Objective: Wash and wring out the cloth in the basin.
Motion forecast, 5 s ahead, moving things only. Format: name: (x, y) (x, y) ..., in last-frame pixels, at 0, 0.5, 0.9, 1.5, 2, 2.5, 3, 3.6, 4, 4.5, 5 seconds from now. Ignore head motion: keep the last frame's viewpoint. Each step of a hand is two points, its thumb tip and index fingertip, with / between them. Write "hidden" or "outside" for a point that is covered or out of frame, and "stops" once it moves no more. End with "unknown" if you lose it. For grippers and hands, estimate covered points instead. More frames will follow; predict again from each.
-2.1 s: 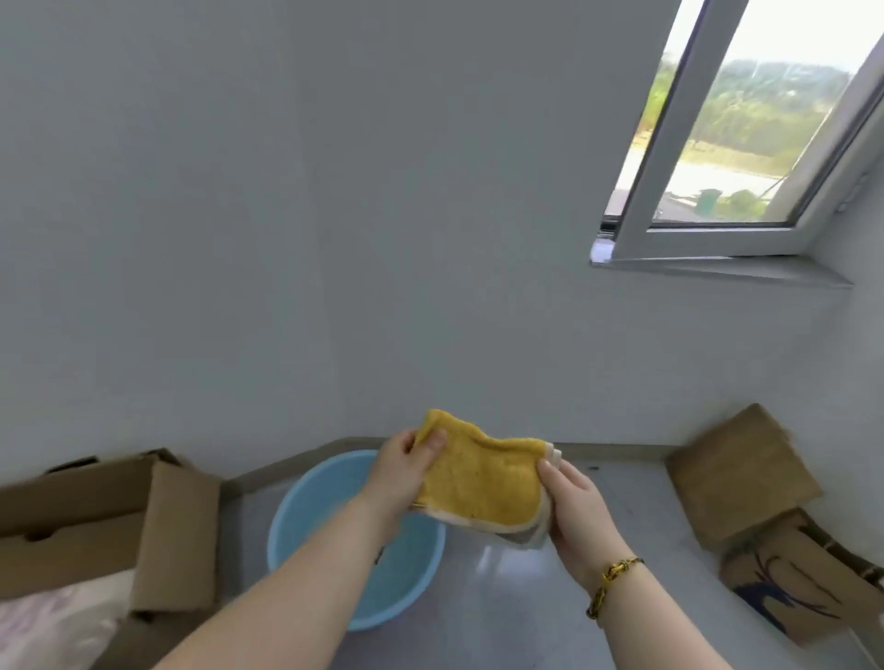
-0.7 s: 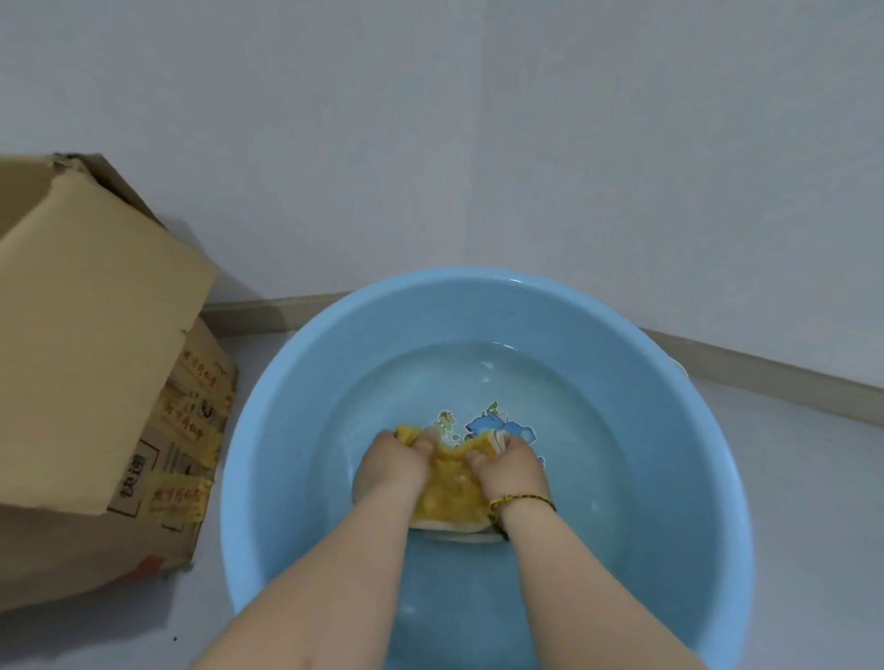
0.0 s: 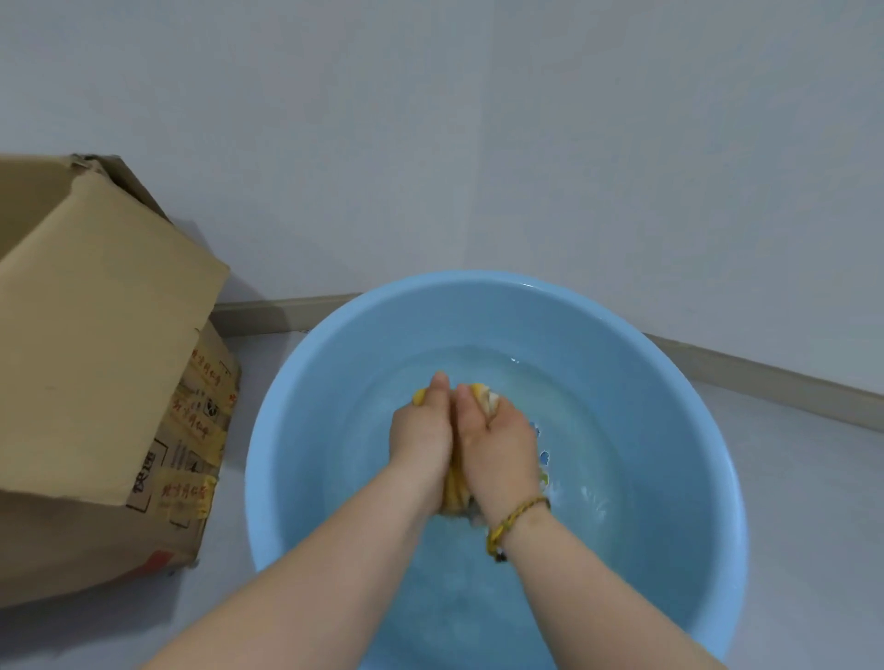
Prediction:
yellow cloth with white trim: (454, 453) (466, 471) (474, 444) (477, 416) (481, 448) (459, 443) (462, 469) (477, 447) (465, 448) (500, 294) hidden
left hand: (444, 376)/(462, 408) (445, 441)/(421, 440) (455, 415)/(454, 413) (448, 344)/(471, 368) (503, 364)/(446, 378) (475, 355)/(475, 393) (498, 420)/(501, 417) (460, 455)/(457, 429) (459, 439)/(452, 415) (472, 294)/(456, 306) unknown
right hand: (459, 382)/(463, 421) (497, 458)/(511, 444) (496, 426)/(502, 423) (414, 457)/(492, 371) (481, 465)/(491, 443) (425, 486)/(445, 475) (487, 416)/(474, 420) (494, 432)/(478, 414) (471, 453)/(472, 438) (513, 318)/(517, 288) unknown

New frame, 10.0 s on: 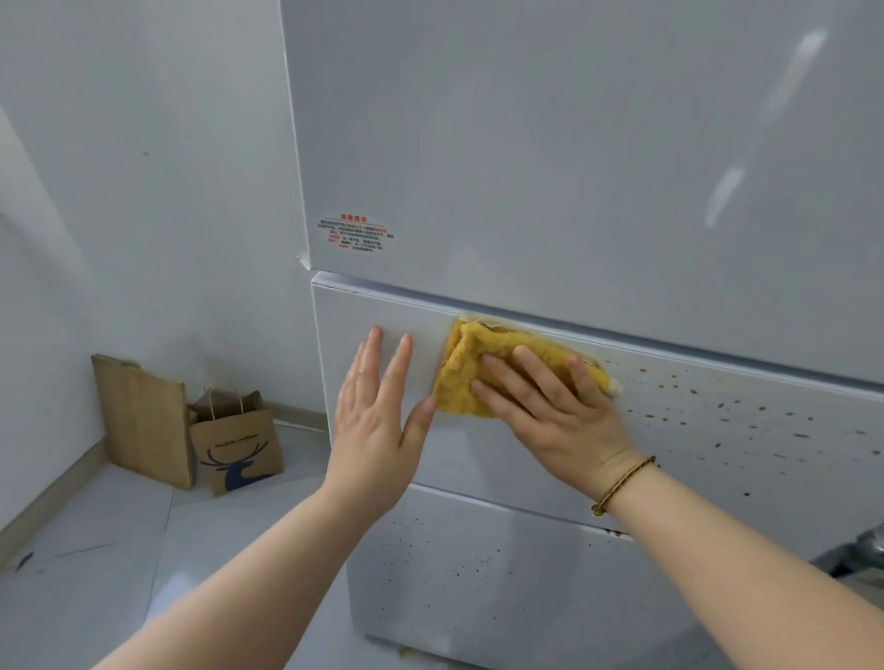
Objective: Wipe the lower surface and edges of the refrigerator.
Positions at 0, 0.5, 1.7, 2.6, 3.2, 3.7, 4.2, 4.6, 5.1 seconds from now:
yellow cloth with white trim: (511, 366) (504, 460) (703, 393) (859, 408) (844, 475) (753, 545) (677, 491) (630, 476) (586, 497)
left hand: (435, 401)/(404, 332) (431, 386)/(407, 321) (577, 412)/(530, 352) (681, 448)/(659, 378) (674, 457)/(677, 384) (662, 455)/(646, 391) (516, 449)/(521, 382) (496, 452)/(508, 384) (393, 430)/(378, 350)
right hand: (512, 392)/(473, 366) (522, 475)/(476, 451) (652, 409)/(706, 368) (785, 425)/(873, 382) (837, 448)/(874, 468) (750, 525)/(783, 551) (647, 476)/(686, 473) (592, 458)/(652, 463) (543, 487)/(591, 471)

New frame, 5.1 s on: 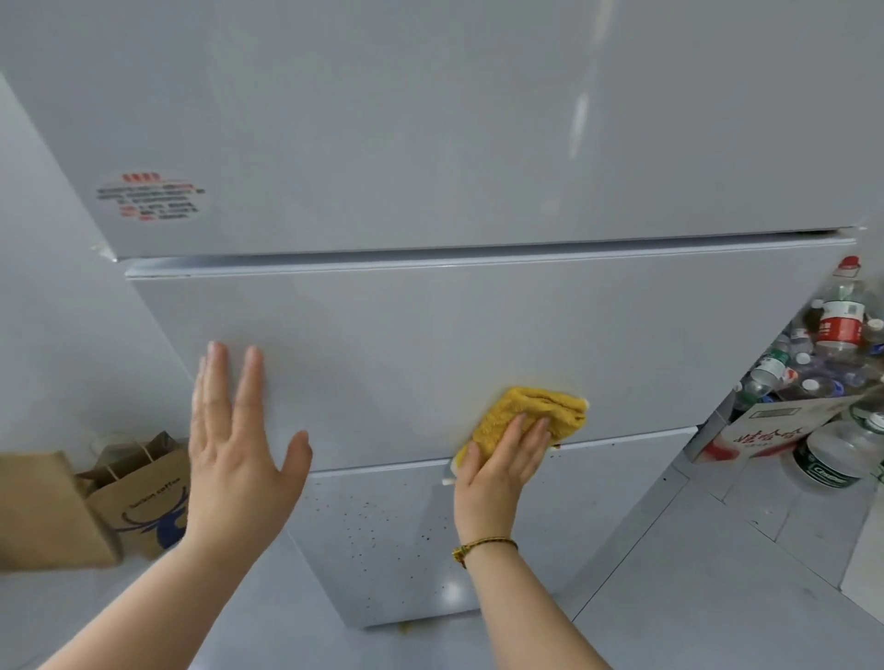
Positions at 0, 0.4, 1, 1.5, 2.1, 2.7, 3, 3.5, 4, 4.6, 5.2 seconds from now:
yellow cloth with white trim: (519, 423) (447, 313) (287, 264) (292, 455) (446, 430) (609, 312) (597, 394) (766, 303) (862, 311) (828, 270) (748, 349)
left hand: (299, 421)/(250, 338) (233, 396)/(184, 314) (159, 393)/(170, 315) (131, 418)/(169, 332) (361, 426)/(355, 332) (411, 385)/(368, 303) (527, 400)/(497, 320) (687, 364)/(711, 281) (743, 329)/(805, 255) (801, 325)/(761, 261) (814, 333)/(772, 263)
right hand: (478, 428)/(518, 398) (434, 352)/(409, 318) (289, 308)/(234, 273) (304, 465)/(271, 451) (468, 446)/(431, 434) (601, 352)/(596, 313) (610, 396)/(576, 393) (783, 315)/(763, 298) (833, 319)/(864, 280) (815, 296)/(824, 229) (734, 382)/(749, 314)

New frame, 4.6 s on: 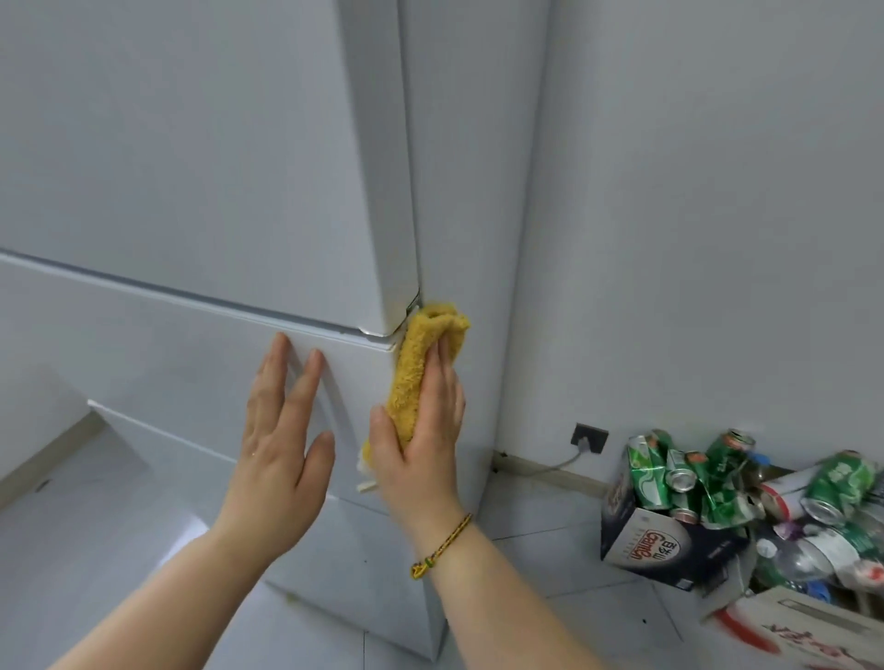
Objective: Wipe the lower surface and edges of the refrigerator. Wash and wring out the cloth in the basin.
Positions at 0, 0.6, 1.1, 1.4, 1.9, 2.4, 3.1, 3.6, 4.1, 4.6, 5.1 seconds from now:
yellow cloth with white trim: (414, 380) (428, 454) (419, 409) (404, 499) (16, 485) outside hidden outside outside outside outside
left hand: (325, 429)/(320, 342) (320, 443)/(297, 345) (239, 414)/(228, 327) (237, 420)/(243, 320) (33, 409)/(70, 389) outside unknown
right hand: (374, 405)/(417, 327) (399, 486)/(435, 413) (388, 457)/(422, 367) (378, 520)/(414, 450) (19, 504)/outside outside unknown

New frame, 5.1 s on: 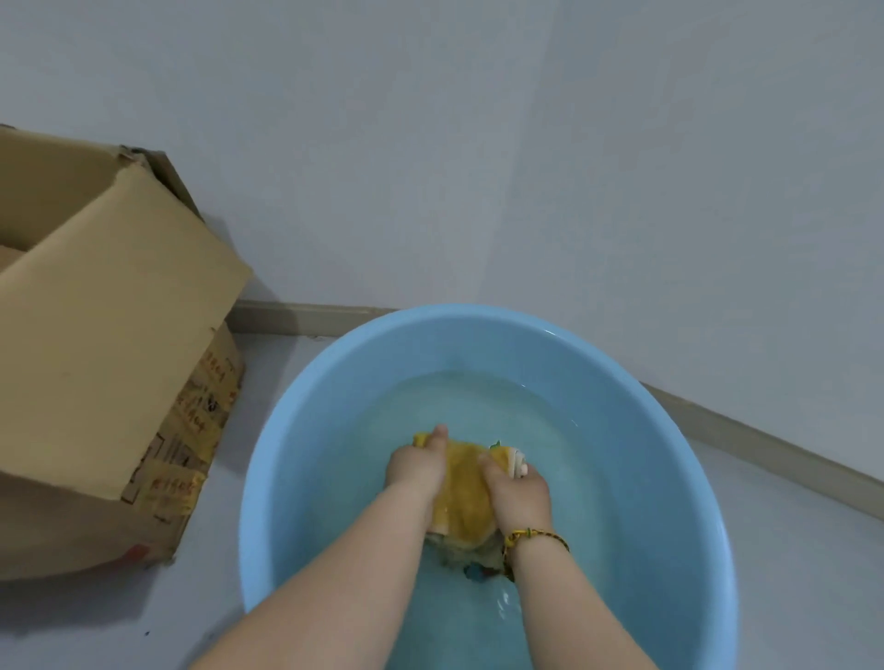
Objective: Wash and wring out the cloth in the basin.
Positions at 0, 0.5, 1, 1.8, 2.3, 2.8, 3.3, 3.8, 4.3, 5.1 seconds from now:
yellow cloth with white trim: (467, 492) (445, 434) (459, 507) (458, 473) (478, 439) (445, 468) (449, 462) (470, 517) (490, 482) (476, 432)
left hand: (442, 423)/(426, 449) (426, 377)/(447, 417) (457, 430)/(454, 457) (476, 416)/(476, 443) (456, 373)/(485, 400) (470, 401)/(425, 394) (457, 375)/(446, 427) (517, 552)/(503, 529) (480, 489)/(476, 458) (483, 409)/(499, 394)
right hand: (475, 454)/(481, 467) (444, 399)/(452, 439) (462, 452)/(477, 481) (462, 451)/(464, 444) (414, 479)/(489, 385) (444, 531)/(451, 459) (428, 488)/(444, 474) (479, 419)/(462, 425) (503, 452)/(489, 435) (442, 449)/(463, 450)

